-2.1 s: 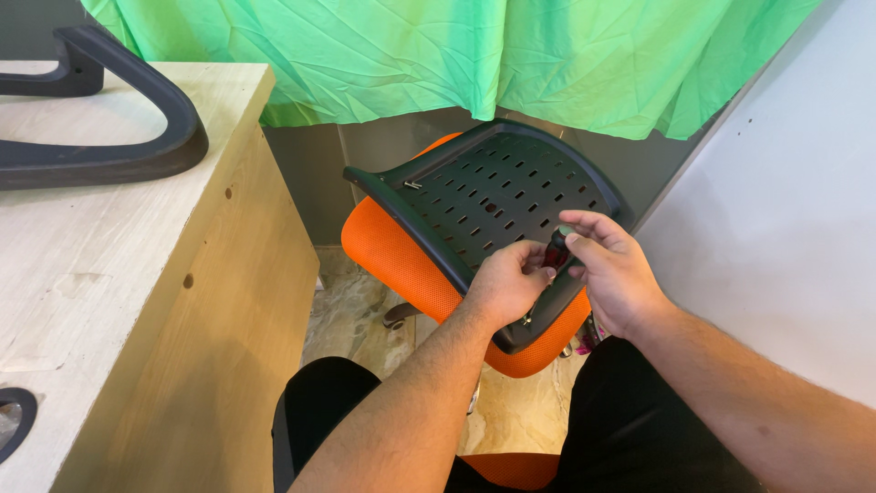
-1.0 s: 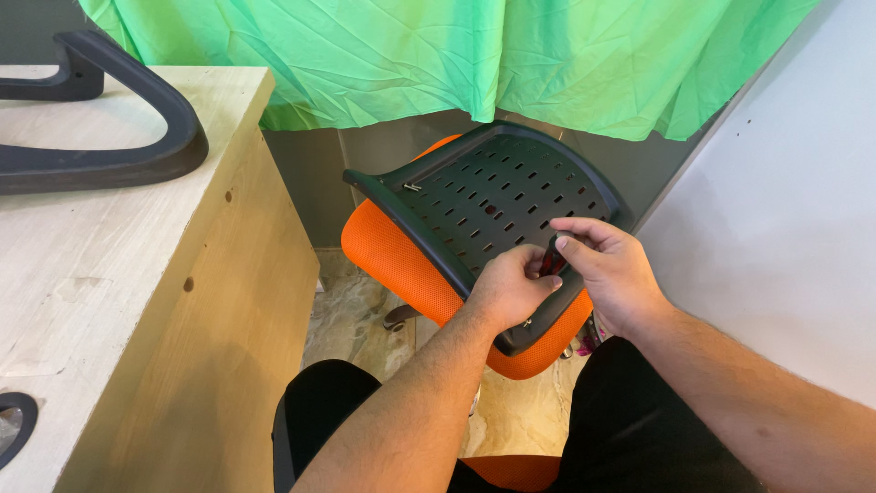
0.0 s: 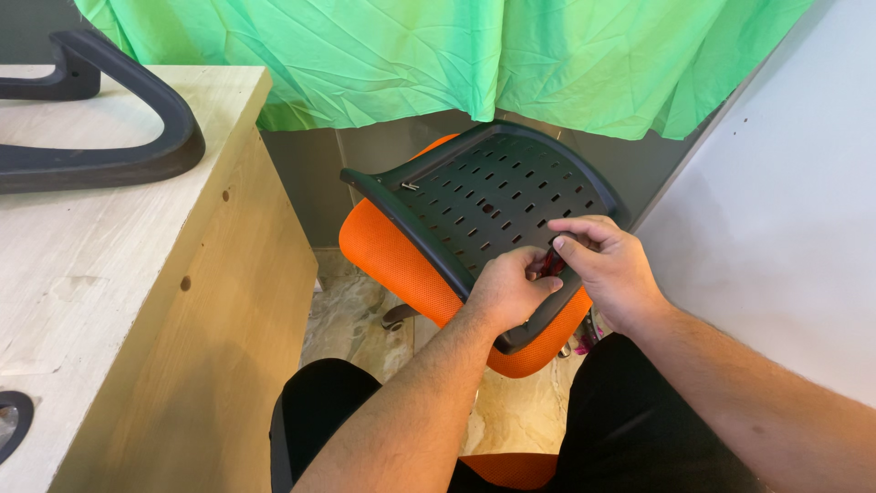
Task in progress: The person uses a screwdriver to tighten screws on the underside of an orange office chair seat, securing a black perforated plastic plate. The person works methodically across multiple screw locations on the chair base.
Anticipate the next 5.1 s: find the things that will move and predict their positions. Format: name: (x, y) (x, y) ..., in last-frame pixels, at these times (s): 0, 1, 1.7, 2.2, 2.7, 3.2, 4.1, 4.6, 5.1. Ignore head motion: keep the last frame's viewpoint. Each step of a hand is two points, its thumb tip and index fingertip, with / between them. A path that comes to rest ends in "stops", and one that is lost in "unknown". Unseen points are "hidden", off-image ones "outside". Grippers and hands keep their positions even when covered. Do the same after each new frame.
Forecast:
red and black screwdriver: (552, 260) (554, 259) (554, 256) (552, 254) (551, 255) (550, 258) (527, 260) (515, 259) (511, 258)
left hand: (557, 286)/(550, 263) (551, 285)/(550, 263) (557, 284)/(547, 264) (554, 279)/(545, 261) (553, 273)/(551, 254) (558, 285)/(538, 267) (522, 273)/(518, 252) stops
right hand: (560, 238)/(552, 228) (570, 239)/(556, 227) (560, 233)/(553, 224) (568, 235)/(553, 221) (566, 233)/(552, 217) (561, 241)/(548, 222) (545, 311)/(542, 287) (536, 312)/(523, 296) (542, 307)/(525, 287)

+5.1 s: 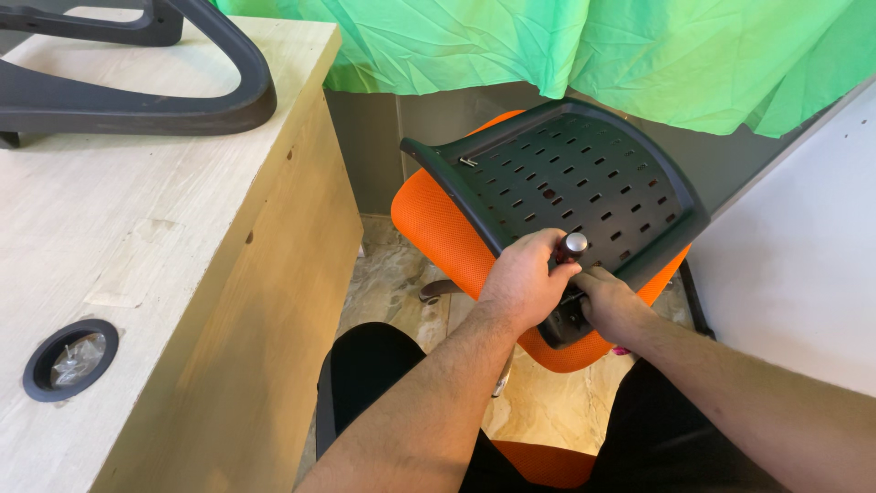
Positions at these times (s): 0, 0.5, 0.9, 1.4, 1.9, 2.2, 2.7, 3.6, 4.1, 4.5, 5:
red and black screwdriver: (565, 249) (559, 242) (527, 227) (559, 244) (588, 260) (613, 262) (672, 273) (521, 268) (524, 276) (579, 272) (639, 275)
black perforated plastic plate: (557, 193) (557, 193) (561, 199) (561, 201) (562, 195) (563, 195) (557, 203) (545, 209) (554, 210) (565, 209) (569, 213)
orange office chair: (465, 255) (465, 255) (465, 255) (470, 274) (471, 276) (491, 283) (510, 308) (520, 323) (526, 327) (552, 342) (505, 301)
small dark screw: hidden (586, 274) (594, 234) hidden hidden hidden hidden hidden hidden hidden hidden
left hand: (577, 267)/(566, 245) (569, 261)/(556, 241) (541, 246)/(526, 232) (589, 259)/(561, 246) (561, 298)/(561, 261) (586, 302)/(591, 266) (637, 307)/(647, 268) (482, 298)/(471, 265) (498, 302)/(483, 284) (552, 327)/(531, 297) (602, 346)/(593, 317)
right hand: (584, 302)/(569, 280) (589, 287)/(585, 277) (598, 243)/(599, 235) (586, 288)/(577, 257) (586, 282)/(592, 267) (613, 282)/(617, 263) (681, 282)/(674, 260) (507, 276)/(496, 253) (515, 281)/(501, 258) (562, 280)/(555, 259) (618, 281)/(617, 259)

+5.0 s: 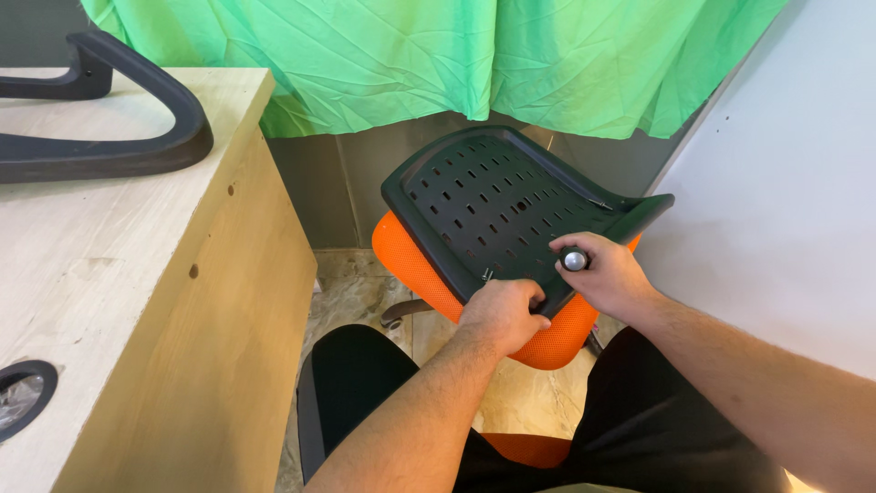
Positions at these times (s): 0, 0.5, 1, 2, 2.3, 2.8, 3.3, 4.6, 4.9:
red and black screwdriver: (574, 259) (581, 247) (569, 260) (578, 249) (576, 250) (581, 246) (582, 232) (595, 230) (594, 231)
left hand: (549, 325)/(539, 302) (544, 284)/(540, 255) (532, 258)/(538, 261) (529, 298)/(523, 295) (536, 298)/(530, 295) (528, 298)/(521, 288) (528, 290)/(521, 285) (534, 283)/(525, 287) (526, 285)/(518, 285)
right hand: (557, 266)/(554, 247) (558, 264)/(549, 257) (548, 282)/(537, 274) (555, 264)/(552, 260) (553, 266)/(550, 262) (557, 260)/(554, 259) (556, 243)/(554, 237) (572, 243)/(575, 242) (569, 245)/(566, 245)

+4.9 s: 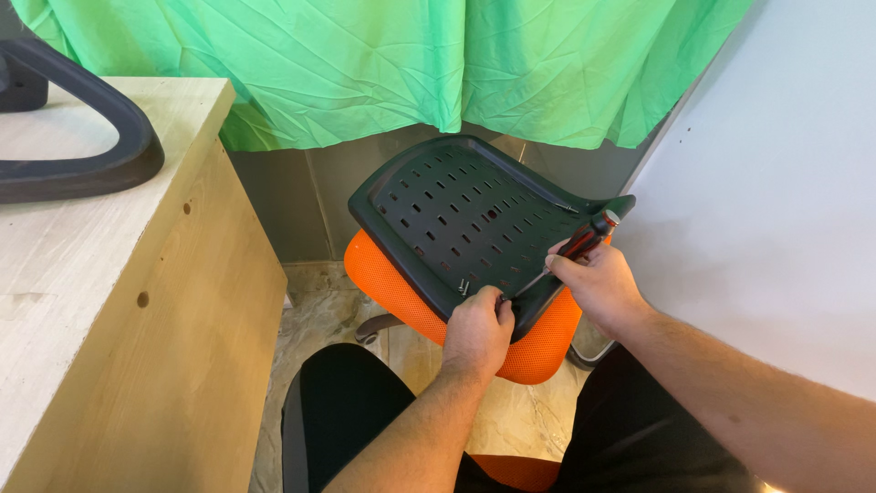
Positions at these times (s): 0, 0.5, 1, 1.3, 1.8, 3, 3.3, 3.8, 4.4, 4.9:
red and black screwdriver: (576, 245) (569, 245) (581, 229) (584, 223) (579, 213) (551, 230) (543, 223) (540, 226) (537, 232) (538, 233)
left hand: (508, 302)/(500, 302) (516, 305)/(508, 303) (516, 306)/(507, 304) (513, 309)/(504, 305) (515, 306)/(515, 303) (519, 309)/(511, 311) (520, 307)/(514, 301) (523, 305)/(518, 299) (520, 310)/(508, 305) (522, 308)/(517, 306)
right hand: (551, 260)/(549, 259) (547, 259)/(555, 244) (558, 245)/(568, 223) (564, 236)/(582, 206) (560, 231)/(599, 163) (536, 249)/(560, 200) (537, 232)/(548, 188) (540, 231)/(539, 183) (550, 218)/(537, 176) (538, 228)/(534, 189)

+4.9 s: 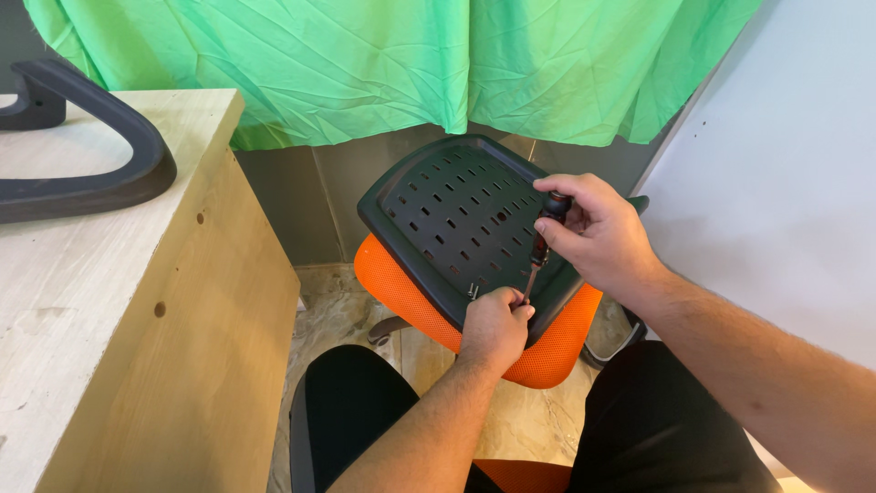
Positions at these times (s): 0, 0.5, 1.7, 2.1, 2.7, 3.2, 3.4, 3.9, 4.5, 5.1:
left hand: (531, 308)/(526, 307) (531, 307)/(524, 306) (542, 299)/(528, 274) (548, 263)/(538, 248) (545, 259)/(537, 243) (546, 254)/(542, 241) (553, 247)/(540, 239) (556, 250)/(541, 236) (551, 252)/(540, 243) (547, 247)/(544, 239)
right hand: (545, 228)/(541, 188) (558, 220)/(541, 174) (542, 221)/(532, 175) (549, 214)/(544, 176) (553, 215)/(537, 206) (568, 213)/(543, 197) (550, 214)/(541, 202) (557, 207)/(545, 197) stops

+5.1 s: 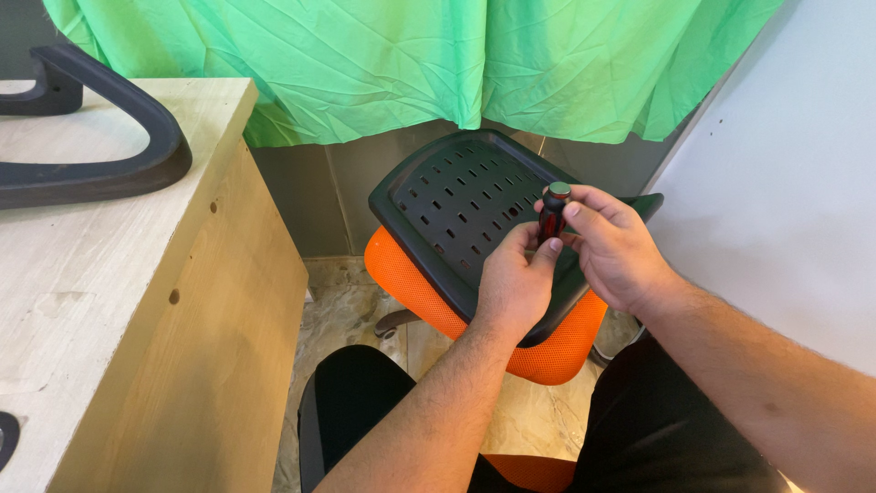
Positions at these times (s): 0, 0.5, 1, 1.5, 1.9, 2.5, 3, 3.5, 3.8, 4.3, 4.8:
left hand: (557, 243)/(554, 235) (559, 243)/(550, 233) (551, 245)/(549, 231) (538, 309)/(528, 306) (537, 302)/(530, 295) (535, 307)/(528, 304) (535, 299)/(536, 297) (540, 306)/(532, 289) (575, 252)/(546, 224) (572, 242)/(555, 223) (560, 232)/(559, 226)
right hand: (572, 207)/(554, 197) (567, 200)/(555, 190) (555, 213)/(545, 178) (564, 215)/(553, 173) (562, 219)/(553, 179) (571, 215)/(550, 174) (555, 225)/(549, 185) (568, 214)/(545, 179) (570, 216)/(545, 174) (578, 193)/(560, 189) (580, 197)/(548, 196)

